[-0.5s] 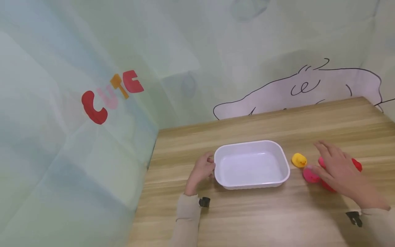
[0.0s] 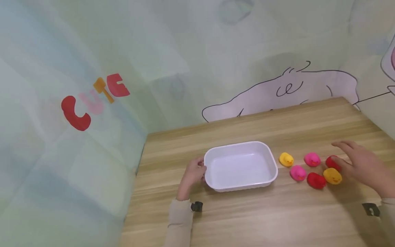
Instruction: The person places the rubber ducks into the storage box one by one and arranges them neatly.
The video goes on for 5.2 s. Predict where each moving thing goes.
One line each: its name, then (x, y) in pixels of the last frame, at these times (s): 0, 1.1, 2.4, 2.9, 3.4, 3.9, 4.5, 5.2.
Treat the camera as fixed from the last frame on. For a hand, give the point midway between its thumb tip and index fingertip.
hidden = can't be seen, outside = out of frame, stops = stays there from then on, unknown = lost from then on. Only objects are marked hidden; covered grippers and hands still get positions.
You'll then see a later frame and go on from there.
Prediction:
red rubber duck: (333, 163) (332, 161) (287, 144) (262, 144) (238, 150) (222, 161) (216, 166) (217, 166)
right hand: (321, 152) (322, 160) (278, 145) (253, 145) (228, 150) (213, 161) (207, 165) (209, 164)

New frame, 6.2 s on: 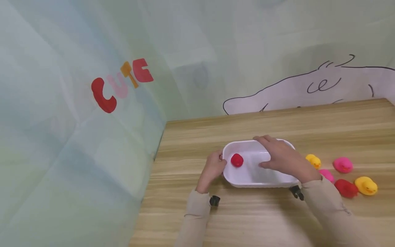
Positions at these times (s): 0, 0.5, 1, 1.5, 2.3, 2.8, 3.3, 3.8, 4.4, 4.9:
yellow rubber duck: (313, 161) (313, 161) (313, 161) (310, 161) (313, 161) (311, 152) (294, 145) (273, 147) (259, 156) (256, 160)
right hand: (248, 152) (273, 147) (296, 148) (299, 160) (300, 158) (298, 151) (282, 144) (261, 146) (247, 155) (245, 159)

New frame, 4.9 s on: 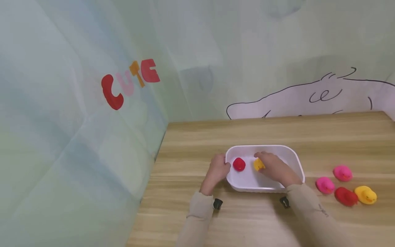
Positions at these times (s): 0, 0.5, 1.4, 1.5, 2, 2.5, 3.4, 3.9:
yellow rubber duck: (365, 195) (365, 195) (365, 195) (365, 195) (365, 195) (365, 195) (368, 184) (351, 169)
right hand: (248, 163) (250, 163) (276, 159) (283, 158) (328, 157) (345, 173) (350, 178) (335, 164)

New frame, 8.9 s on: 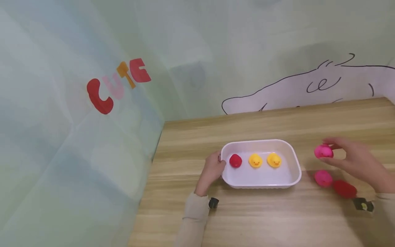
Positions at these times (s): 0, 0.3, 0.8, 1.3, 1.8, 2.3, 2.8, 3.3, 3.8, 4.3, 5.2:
pink rubber duck: (323, 152) (304, 148) (269, 153) (245, 162) (238, 173) (235, 176) stops
right hand: (312, 150) (293, 148) (259, 153) (235, 162) (226, 172) (225, 177) (225, 176) (226, 177) (230, 175) (254, 161) (307, 161)

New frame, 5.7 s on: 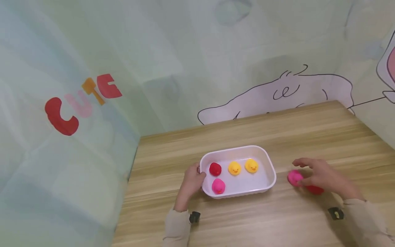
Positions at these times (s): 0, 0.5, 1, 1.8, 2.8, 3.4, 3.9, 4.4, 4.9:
pink rubber duck: (295, 178) (294, 177) (294, 173) (267, 165) (240, 184) stops
right hand: (284, 173) (283, 175) (282, 171) (257, 165) (229, 181) (240, 175) (271, 164) (297, 174) (305, 184)

